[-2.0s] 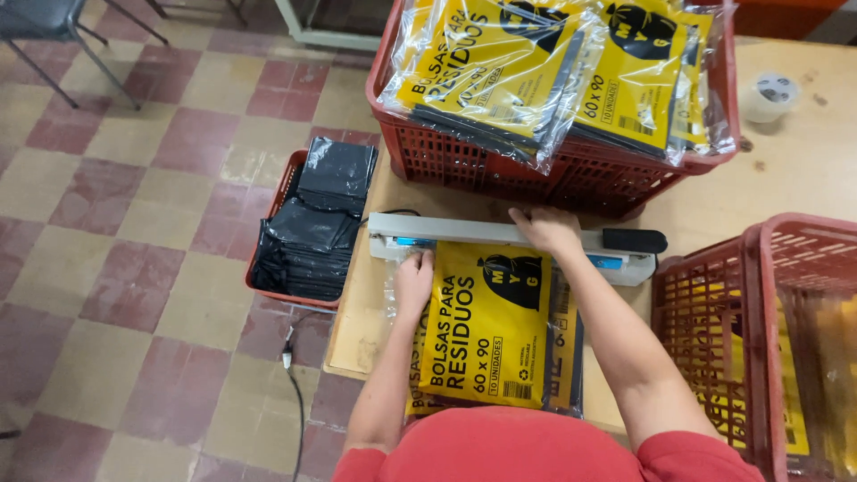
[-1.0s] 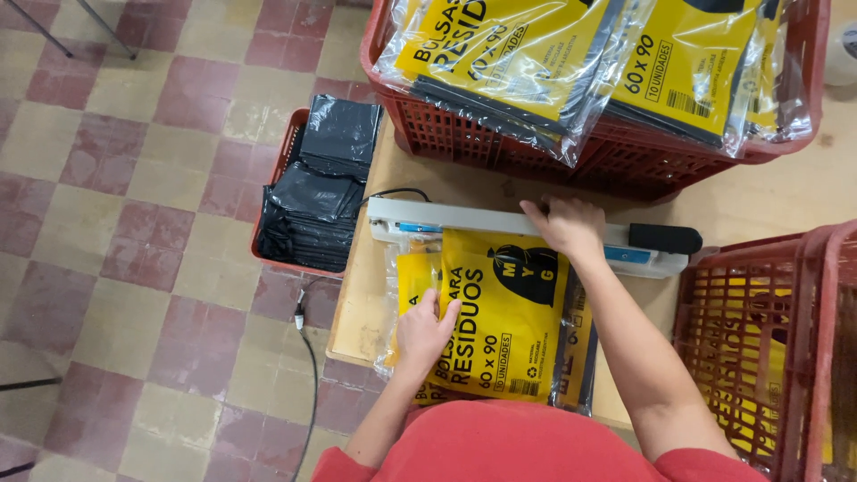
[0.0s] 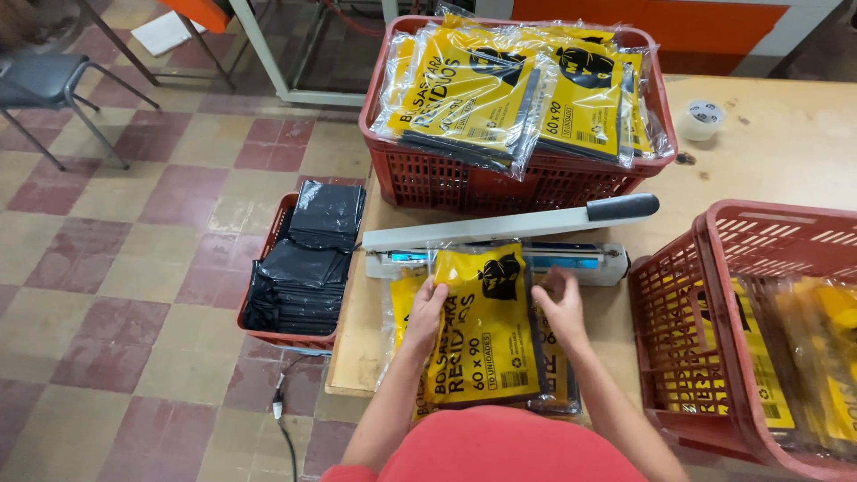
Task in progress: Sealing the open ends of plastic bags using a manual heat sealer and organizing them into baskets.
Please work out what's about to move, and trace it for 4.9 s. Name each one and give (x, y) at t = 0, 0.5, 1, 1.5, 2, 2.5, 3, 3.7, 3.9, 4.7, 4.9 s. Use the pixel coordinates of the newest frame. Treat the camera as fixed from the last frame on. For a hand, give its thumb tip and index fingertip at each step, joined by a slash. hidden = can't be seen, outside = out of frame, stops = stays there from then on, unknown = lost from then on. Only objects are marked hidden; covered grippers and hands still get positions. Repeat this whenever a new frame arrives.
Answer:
white heat sealer arm with black grip: (509, 225) (509, 225) (509, 225) (509, 225) (509, 225) (509, 225) (507, 229) (496, 238) (495, 240) (501, 241) (509, 222)
yellow 60x90 trash bag pack: (482, 321) (479, 331) (454, 323) (562, 83) (550, 121) stops
yellow 60x90 trash bag pack: (404, 305) (404, 305) (404, 305) (404, 305) (454, 344) (484, 331) stops
left hand: (445, 287)/(451, 277) (396, 288)/(402, 286) (327, 300)/(328, 308) (371, 324)/(370, 322) (396, 303)/(397, 306) (426, 270)/(425, 279) (424, 266)/(426, 275) (439, 311)/(434, 329) (449, 314)/(434, 327) (456, 301)/(435, 307) (448, 292)/(437, 303)
right hand: (532, 293)/(545, 274) (526, 330)/(523, 320) (515, 318)/(507, 314) (658, 64)/(677, 47) (498, 278)/(505, 275) (551, 267)/(556, 267) (483, 213)/(503, 228) (488, 223)/(503, 237) (488, 225)/(503, 234) (493, 221)/(497, 225) (506, 225)/(499, 224)

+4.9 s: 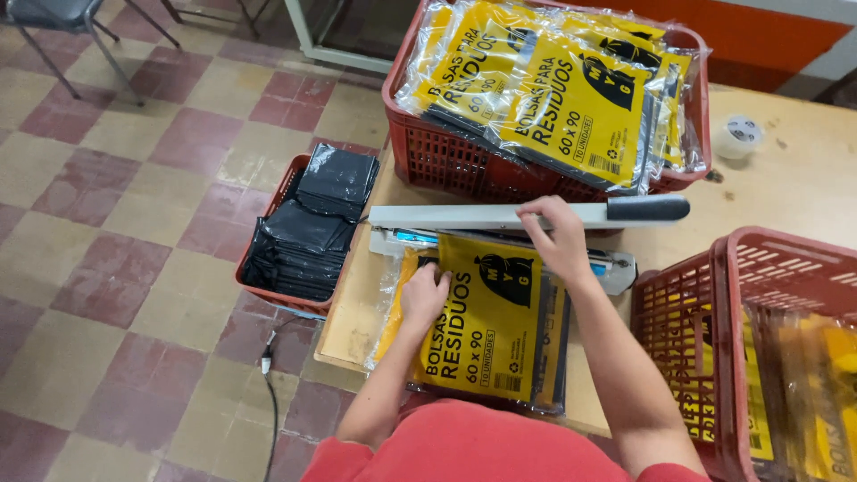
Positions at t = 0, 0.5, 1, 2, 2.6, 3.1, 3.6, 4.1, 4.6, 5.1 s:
yellow 60x90 trash bag pack: (485, 319) (481, 324) (456, 273) (511, 78) stops
yellow 60x90 trash bag pack: hidden hidden hidden (703, 381) (703, 381) (700, 383) outside (607, 428) (477, 334) (472, 326)
left hand: (452, 275)/(439, 285) (463, 296)/(457, 286) (400, 290)/(364, 256) (490, 349)/(479, 334) (530, 386)/(516, 371) (548, 393)/(537, 376) (545, 378)/(549, 370) (502, 356)/(501, 312) (432, 265)/(435, 273) (425, 256)/(426, 265)
right hand: (523, 216)/(517, 215) (526, 295)/(552, 281) (506, 294)/(512, 296) (848, 376)/outside (728, 321)/(733, 307) (714, 307)/(718, 319) outside (707, 400)/(719, 392) (553, 271)/(554, 271) (539, 249)/(542, 250)

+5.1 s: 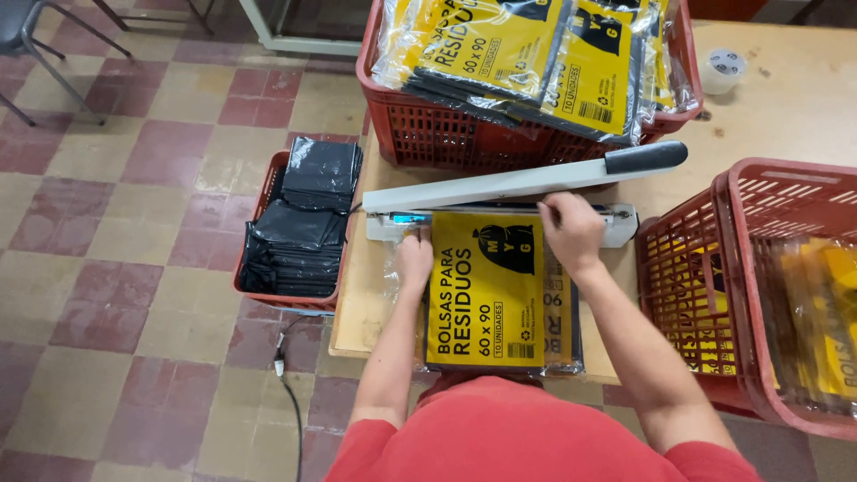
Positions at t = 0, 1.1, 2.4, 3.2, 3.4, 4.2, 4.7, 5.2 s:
white heat sealer arm with black grip: (525, 181) (505, 204) (489, 195) (524, 176) stops
yellow 60x90 trash bag pack: (489, 289) (480, 298) (467, 287) (539, 296) (537, 284) (637, 42) (615, 52) (615, 52)
left hand: (429, 229)/(430, 239) (439, 248)/(434, 259) (448, 259)/(434, 259) (500, 309)/(500, 301) (516, 257)/(520, 261) (636, 109)/(644, 62) (492, 295)/(479, 282) (520, 284)/(524, 275)
right hand: (543, 204)/(547, 205) (498, 183)/(515, 192) (492, 184)/(502, 169) (585, 305)/(627, 300) (719, 384)/(720, 362) (832, 291)/(839, 289) (707, 248)/(741, 246) (769, 251)/(767, 259)

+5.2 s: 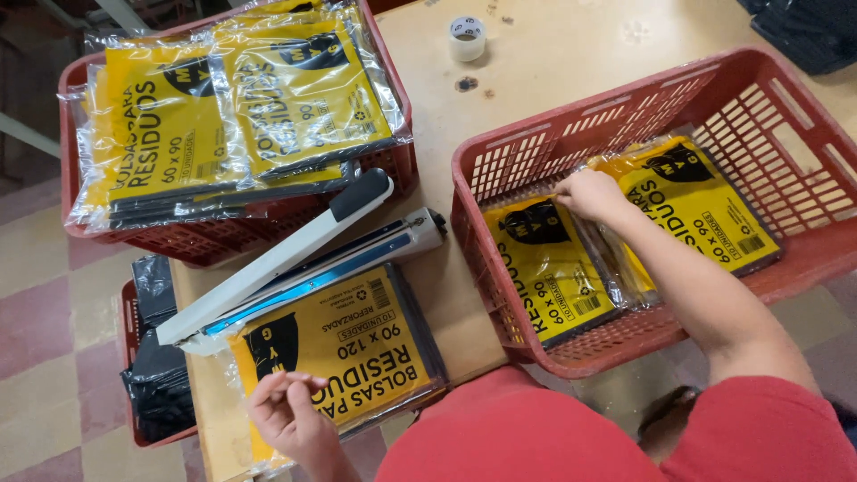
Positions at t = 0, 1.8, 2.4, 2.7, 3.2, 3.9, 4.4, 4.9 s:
white heat sealer arm with black grip: (279, 260) (279, 260) (279, 260) (279, 260) (279, 260) (295, 268) (286, 274) (284, 276)
yellow 60x90 trash bag pack: (549, 265) (268, 464) (327, 355) (327, 349) (314, 351) (335, 350) stops
left hand: (292, 381)/(285, 376) (148, 396)/(160, 390) (263, 318)/(261, 328) (250, 318)/(255, 318) (249, 318)/(255, 318) (246, 324)/(250, 322) (273, 333)/(270, 345) (279, 337)/(270, 350)
right hand: (553, 197)/(558, 202) (275, 458)/(301, 449) (364, 261)/(364, 257) (367, 250)/(369, 246) (328, 259)/(340, 260) (278, 253)/(320, 248) (286, 256)/(331, 251) (287, 260)/(335, 257)

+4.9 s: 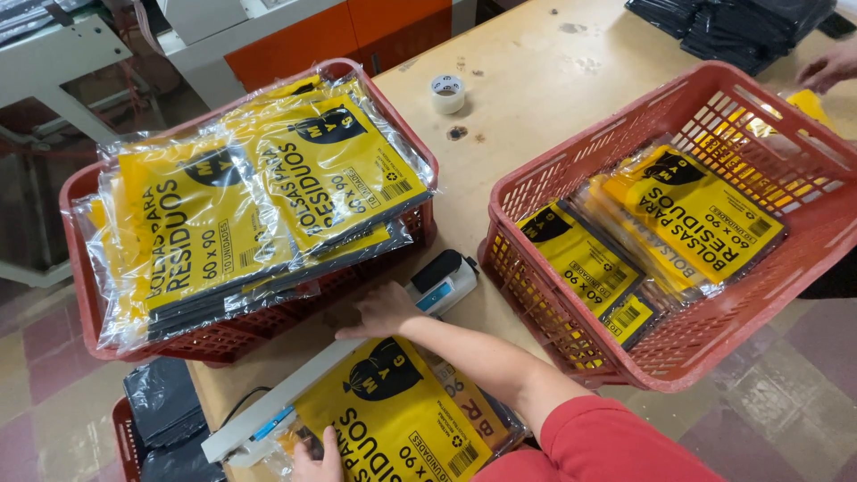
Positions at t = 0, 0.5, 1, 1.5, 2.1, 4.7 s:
yellow 60x90 trash bag pack: (391, 418) (390, 418) (388, 398) (429, 442) (468, 407) (262, 203)
yellow 60x90 trash bag pack: (576, 258) (576, 258) (576, 258) (576, 258) (576, 258) (644, 221)
left hand: (330, 425)/(319, 442) (340, 431)/(321, 448) (340, 429)/(337, 441) outside/(364, 479) (384, 481)/(373, 473) (514, 435)/(500, 410)
right hand: (336, 337)/(380, 324) (332, 333)/(376, 324) (319, 355)/(325, 326) outside/(418, 453) outside (675, 218)/(674, 211)

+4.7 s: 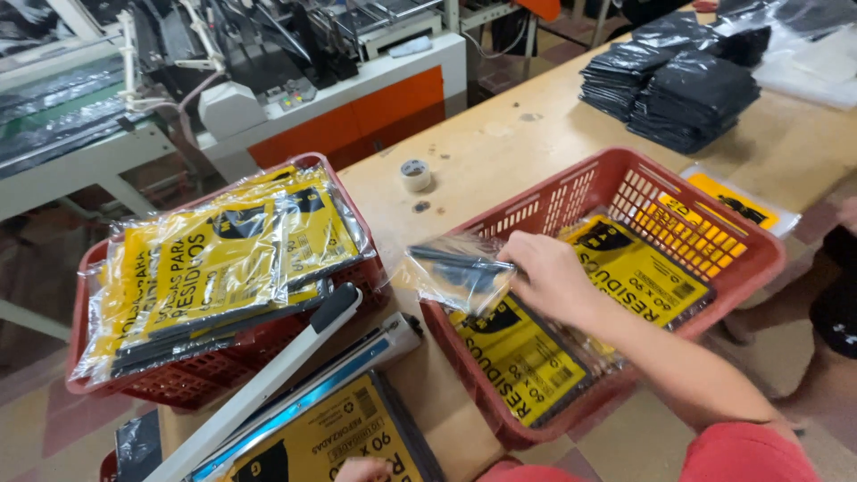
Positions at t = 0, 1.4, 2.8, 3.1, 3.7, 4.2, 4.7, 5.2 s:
white heat sealer arm with black grip: (254, 388) (254, 388) (264, 408) (270, 406) (274, 409) (277, 405) (276, 379) (275, 368)
yellow 60x90 trash bag pack: (455, 274) outside outside (314, 479) stops
left hand: (398, 477)/(392, 453) (227, 478)/outside (223, 477)/outside outside outside outside outside outside
right hand: (510, 274)/(504, 268) (341, 377)/(345, 376) (257, 384)/(299, 380) (264, 386)/(303, 372) (264, 387)/(301, 370) (263, 387)/(303, 373) (244, 380)/(250, 371) (332, 399)/(348, 378)

